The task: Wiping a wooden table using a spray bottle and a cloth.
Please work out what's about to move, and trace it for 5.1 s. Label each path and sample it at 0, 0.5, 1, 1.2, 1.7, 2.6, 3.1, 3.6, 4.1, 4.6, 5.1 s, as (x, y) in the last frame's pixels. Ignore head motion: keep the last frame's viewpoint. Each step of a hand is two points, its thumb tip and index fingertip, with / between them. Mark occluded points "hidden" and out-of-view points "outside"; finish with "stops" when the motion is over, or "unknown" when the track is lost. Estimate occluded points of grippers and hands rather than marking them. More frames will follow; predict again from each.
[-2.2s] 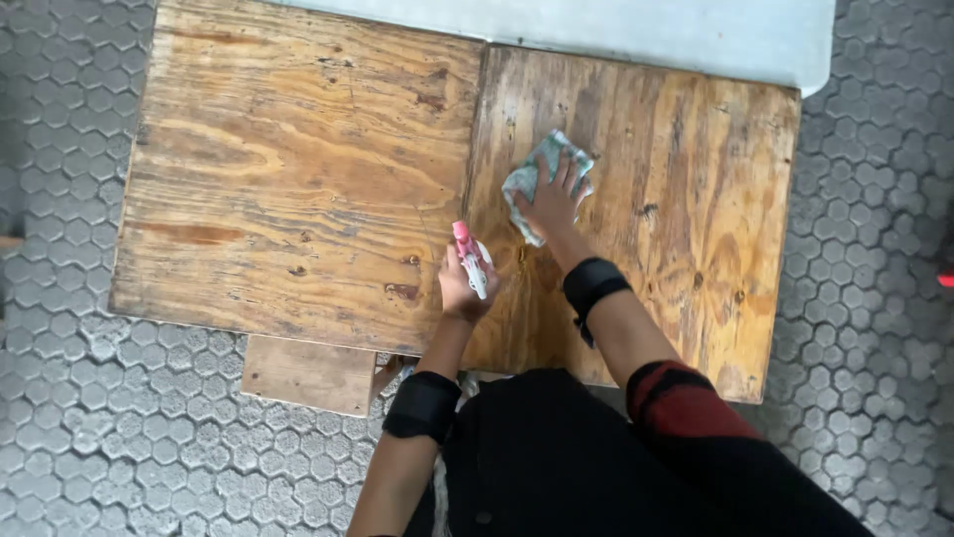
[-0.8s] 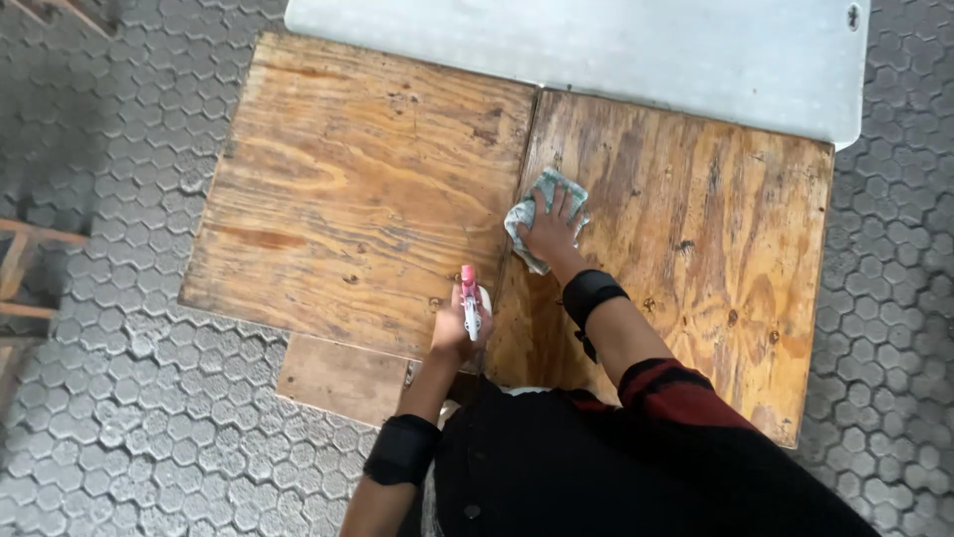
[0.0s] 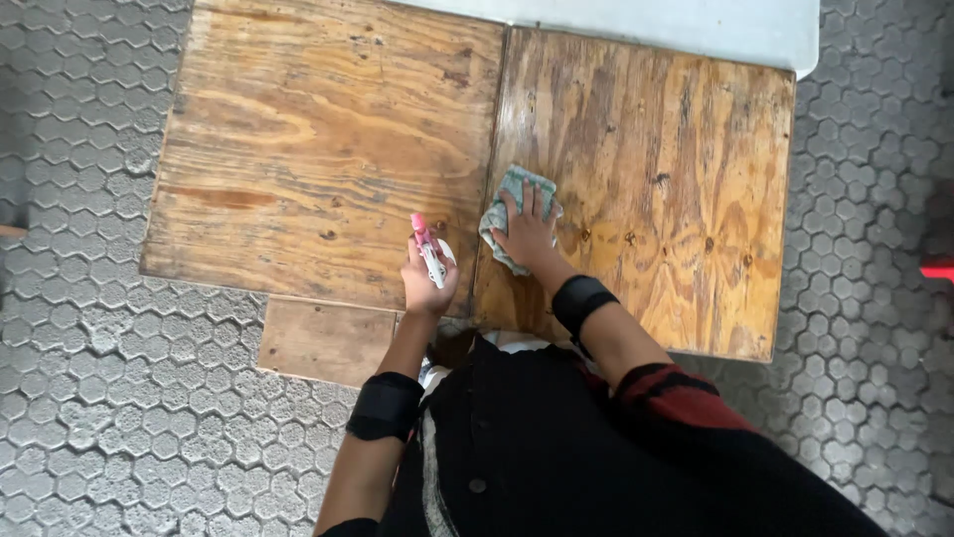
white spray bottle with pink nozzle: (432, 254) (423, 259) (433, 260) (450, 253) (455, 226) (445, 208) (437, 209) (430, 204) (429, 174) (434, 160) (415, 189)
green and white cloth: (519, 218) (509, 267) (526, 266) (539, 237) (529, 167) (527, 146) (543, 214) (536, 167) (528, 95) (533, 104) (547, 203)
left hand: (448, 259)/(431, 233) (441, 263)/(423, 236) (450, 260)/(433, 237) (462, 254)/(450, 234) (464, 225)/(453, 208) (457, 206)/(440, 184) (453, 208)/(434, 184) (439, 199)/(427, 186) (441, 170)/(426, 154) (442, 159)/(428, 140) (427, 193)/(405, 172)
right hand: (491, 228)/(503, 190) (482, 293)/(490, 249) (500, 292)/(509, 246) (511, 256)/(522, 213) (500, 180)/(515, 141) (500, 162)/(516, 120) (515, 223)/(532, 185) (505, 176)/(530, 140) (498, 99)/(526, 66) (505, 111)/(528, 79) (518, 212)/(540, 176)

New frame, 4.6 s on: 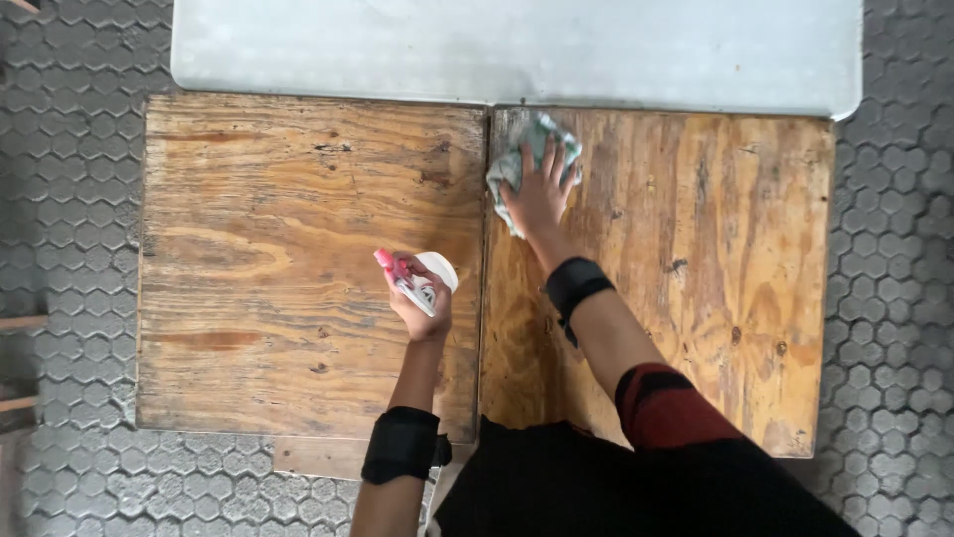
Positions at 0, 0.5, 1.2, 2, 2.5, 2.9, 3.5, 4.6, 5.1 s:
white spray bottle with pink nozzle: (422, 280) (403, 326) (480, 376) (524, 391) (541, 338) (536, 299) (529, 282) (522, 317) (519, 306)
green and white cloth: (534, 172) (556, 296) (588, 374) (624, 369) (630, 275) (633, 195) (606, 158) (588, 168) (582, 156)
left hand: (431, 275)/(412, 259) (417, 327)/(389, 311) (489, 387)/(486, 364) (541, 392)/(539, 379) (552, 332)/(546, 315) (546, 293)/(535, 272) (535, 274)/(523, 252) (538, 308)/(521, 299) (530, 303)/(512, 278)
right hand: (501, 183)/(526, 142) (523, 306)/(546, 268) (556, 386)/(579, 349) (590, 377)/(618, 339) (593, 273)/(631, 240) (598, 193)/(636, 160) (577, 170)/(595, 127) (557, 184)/(573, 143) (552, 166)/(569, 126)

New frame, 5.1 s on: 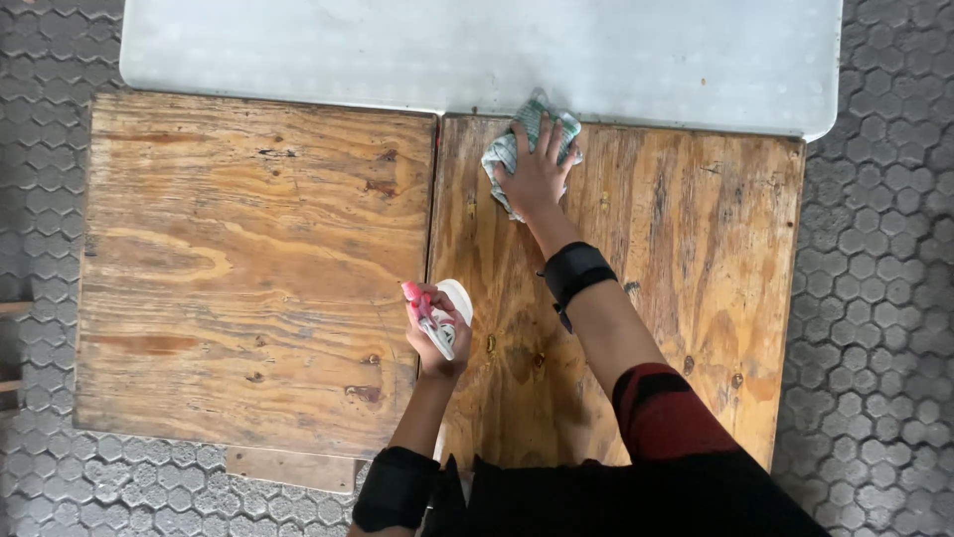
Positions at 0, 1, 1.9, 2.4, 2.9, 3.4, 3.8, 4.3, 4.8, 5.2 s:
white spray bottle with pink nozzle: (440, 316) (437, 357) (437, 388) (449, 374) (451, 358) (441, 361) (416, 383) (414, 427) (416, 466) (415, 458)
green and white cloth: (531, 157) (529, 346) (518, 330) (510, 213) (488, 154) (495, 240) (504, 330) (523, 387) (554, 403) (551, 383)
left hand: (453, 313)/(433, 287) (454, 360)/(437, 337) (451, 389)/(437, 373) (457, 369)/(447, 349) (462, 356)/(450, 339) (461, 364)/(438, 347) (441, 386)/(412, 367) (437, 427)/(411, 412) (440, 467)/(416, 453) (439, 459)/(416, 446)
right hand: (498, 165)/(518, 123) (501, 364)/(510, 324) (474, 343)/(510, 291) (464, 229)/(497, 178) (448, 181)/(468, 122) (454, 266)/(473, 211) (462, 354)/(481, 303) (485, 409)/(509, 354) (507, 419)/(563, 363) (502, 394)/(562, 343)

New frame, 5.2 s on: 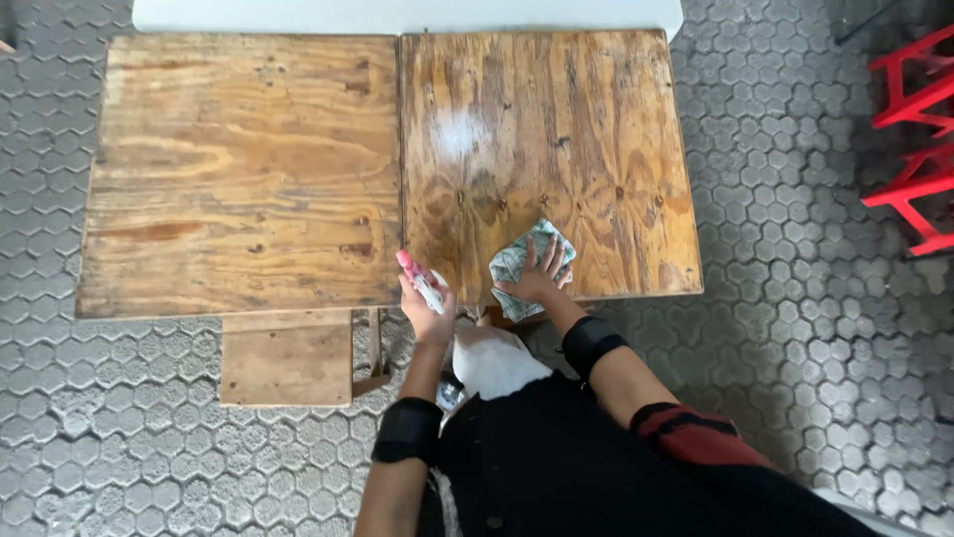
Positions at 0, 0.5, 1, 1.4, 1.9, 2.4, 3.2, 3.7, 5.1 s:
white spray bottle with pink nozzle: (423, 283) (437, 260) (445, 212) (449, 191) (441, 186) (441, 211) (466, 253) (472, 256) (477, 194)
green and white cloth: (532, 270) (526, 234) (511, 178) (493, 124) (484, 111) (499, 159) (551, 274) (560, 262) (502, 99)
left hand: (444, 286)/(423, 267) (456, 261)/(434, 242) (458, 211)/(439, 193) (461, 188)/(443, 174) (453, 184)/(426, 167) (455, 207)/(429, 191) (483, 255)/(465, 235) (485, 257)/(473, 240) (490, 193)/(467, 175)
right hand: (493, 287)/(533, 236) (488, 249)/(528, 204) (474, 194)/(510, 149) (461, 142)/(490, 99) (461, 136)/(471, 91) (478, 190)/(486, 138) (522, 309)/(554, 244) (520, 283)/(582, 230) (489, 137)/(493, 71)

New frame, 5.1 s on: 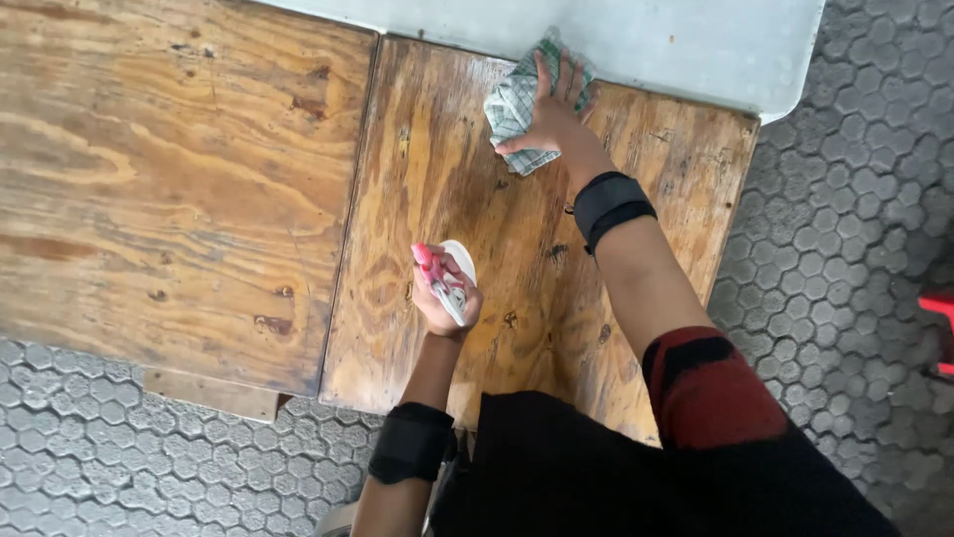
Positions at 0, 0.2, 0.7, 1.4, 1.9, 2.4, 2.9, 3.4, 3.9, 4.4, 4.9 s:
white spray bottle with pink nozzle: (446, 279) (445, 275) (428, 305) (421, 335) (445, 340) (447, 318) (461, 297) (462, 287) (448, 305) (457, 354) (511, 398)
green and white cloth: (537, 104) (545, 103) (547, 221) (546, 362) (570, 355) (575, 277) (586, 160) (585, 126) (572, 203) (576, 315) (578, 358)
left hand: (464, 279)/(441, 250) (466, 273)/(438, 249) (451, 306)/(426, 283) (452, 343)/(425, 318) (462, 348)/(446, 325) (467, 315)/(453, 296) (474, 288)/(464, 271) (475, 285)/(467, 271) (465, 305)/(451, 285) (480, 362)/(462, 338) (510, 421)/(515, 390)
right hand: (502, 155)/(539, 54) (506, 152)/(541, 58) (502, 262)/(542, 183) (501, 383)/(555, 334) (522, 356)/(600, 329) (525, 274)/(608, 247) (535, 159)/(621, 127) (537, 137)/(605, 87) (524, 227)/(586, 165) (529, 333)/(593, 281) (530, 370)/(597, 325)

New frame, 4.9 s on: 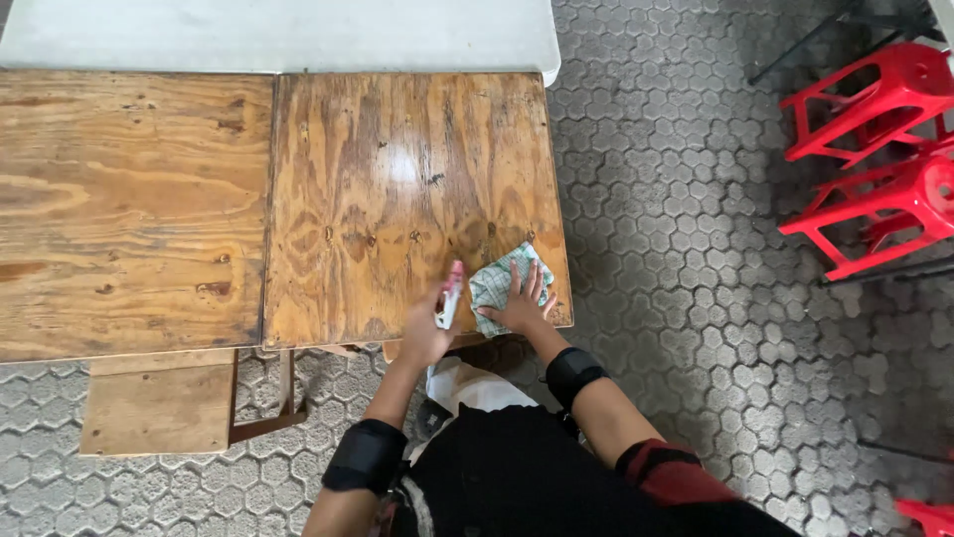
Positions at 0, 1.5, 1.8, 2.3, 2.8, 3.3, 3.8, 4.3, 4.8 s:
white spray bottle with pink nozzle: (449, 300) (422, 263) (422, 272) (424, 238) (422, 241) (417, 275) (430, 280) (450, 264) (438, 249)
green and white cloth: (511, 289) (504, 226) (489, 182) (461, 141) (476, 216) (500, 288) (528, 306) (537, 249) (526, 178)
left hand: (456, 324)/(449, 290) (427, 257)/(423, 246) (411, 255)/(419, 256) (430, 231)/(420, 220) (429, 239)/(420, 229) (437, 278)/(418, 264) (447, 284)/(433, 266) (464, 271)/(444, 240) (440, 235)/(438, 233)
right hand: (476, 312)/(516, 259) (465, 240)/(516, 199) (453, 199)/(500, 157) (449, 177)/(455, 117) (478, 261)/(459, 193) (485, 332)/(490, 260) (488, 323)/(538, 278) (504, 247)/(558, 225) (495, 174)/(545, 156)

